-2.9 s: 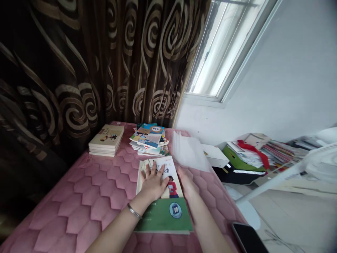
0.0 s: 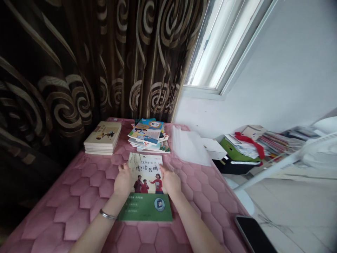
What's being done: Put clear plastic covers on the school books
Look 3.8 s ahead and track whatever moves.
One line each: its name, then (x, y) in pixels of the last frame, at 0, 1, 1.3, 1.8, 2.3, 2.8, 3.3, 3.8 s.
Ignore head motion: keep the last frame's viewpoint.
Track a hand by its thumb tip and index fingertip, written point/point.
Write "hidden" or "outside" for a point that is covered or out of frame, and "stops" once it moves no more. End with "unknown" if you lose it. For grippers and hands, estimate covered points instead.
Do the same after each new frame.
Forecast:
left hand: (126, 171)/(126, 165) (165, 239)/(175, 214) (147, 200)/(145, 183) (156, 176)/(155, 165) (137, 163)/(136, 155) (134, 192)/(137, 178) (131, 192)/(137, 180) (131, 189)/(136, 178)
right hand: (162, 169)/(160, 165) (156, 176)/(160, 167) (157, 176)/(160, 167) (161, 177)/(160, 167) (161, 176)/(160, 167) (161, 176)/(161, 167) (128, 167)/(127, 161) (136, 180)/(136, 169)

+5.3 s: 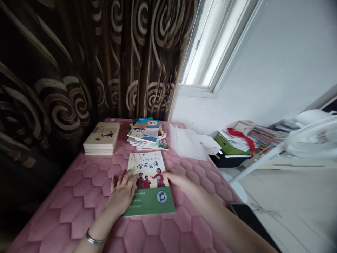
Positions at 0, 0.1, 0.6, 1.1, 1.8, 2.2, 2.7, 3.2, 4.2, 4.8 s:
green and cream school book: (148, 182) (149, 182) (153, 172) (154, 176) (155, 180) stops
left hand: (133, 185)/(138, 175) (133, 185)/(138, 175) (130, 181)/(133, 171) (114, 173)/(118, 168) (138, 203)/(144, 192) (138, 202)/(144, 195) (134, 201)/(143, 195) (131, 199)/(137, 196) (125, 200)/(130, 199) (123, 201)/(130, 196)

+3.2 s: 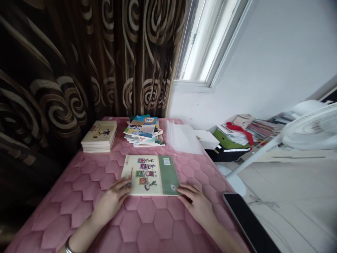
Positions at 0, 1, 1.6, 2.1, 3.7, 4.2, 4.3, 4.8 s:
green and cream school book: (150, 174) (150, 176) (149, 175) (150, 176) (152, 189) stops
clear plastic book cover: hidden hidden (146, 176) (141, 141) (149, 154) stops
left hand: (128, 192)/(133, 189) (122, 192)/(127, 192) (119, 194)/(126, 189) (141, 198)/(146, 181) (145, 216)/(146, 205) (141, 217)/(147, 203) (136, 220)/(146, 204) (127, 218)/(137, 208)
right hand: (182, 195)/(177, 189) (177, 196)/(175, 194) (158, 184)/(157, 189) (156, 131)/(156, 135) (154, 209)/(150, 201) (162, 219)/(156, 210) (162, 219)/(156, 210) (165, 224)/(156, 212)

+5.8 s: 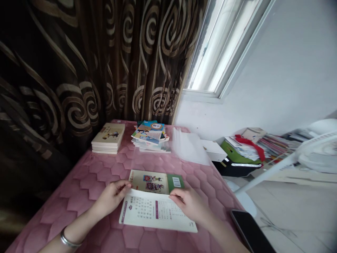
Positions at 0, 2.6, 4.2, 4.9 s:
left hand: (131, 185)/(131, 192) (139, 144)/(138, 146) (137, 166)/(135, 151) unknown
right hand: (172, 194)/(171, 202) (140, 176)/(142, 164) (137, 185)/(136, 171) (138, 181)/(139, 167)

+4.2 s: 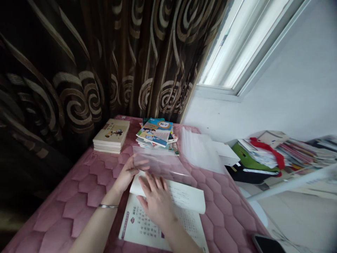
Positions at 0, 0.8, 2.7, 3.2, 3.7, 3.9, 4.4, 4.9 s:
green and cream school book: (162, 207) (163, 206) (165, 199) stops
clear plastic book cover: (162, 166) hidden (164, 158) stops
right hand: (140, 194)/(140, 177) (142, 188)/(144, 173) (192, 173)/(192, 167) (190, 172)/(192, 169) (191, 170)/(191, 177) (192, 170)/(193, 179) (194, 171)/(193, 176) (194, 172)/(194, 175)

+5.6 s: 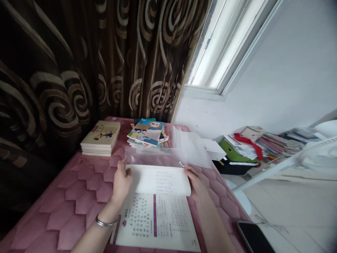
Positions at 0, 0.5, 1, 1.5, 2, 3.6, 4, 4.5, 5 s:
green and cream school book: (156, 200) (156, 199) (155, 198) (155, 197) (155, 196) (155, 193) (156, 193) (155, 191) (156, 189)
left hand: (128, 169)/(127, 160) (129, 169)/(127, 161) (129, 167)/(127, 163) (131, 166)/(129, 164) (131, 165)/(129, 164) (131, 167)/(129, 169) stops
right hand: (184, 169)/(185, 169) (184, 169)/(185, 173) (183, 170)/(183, 177) (181, 170)/(179, 171) (181, 172)/(178, 170) unknown

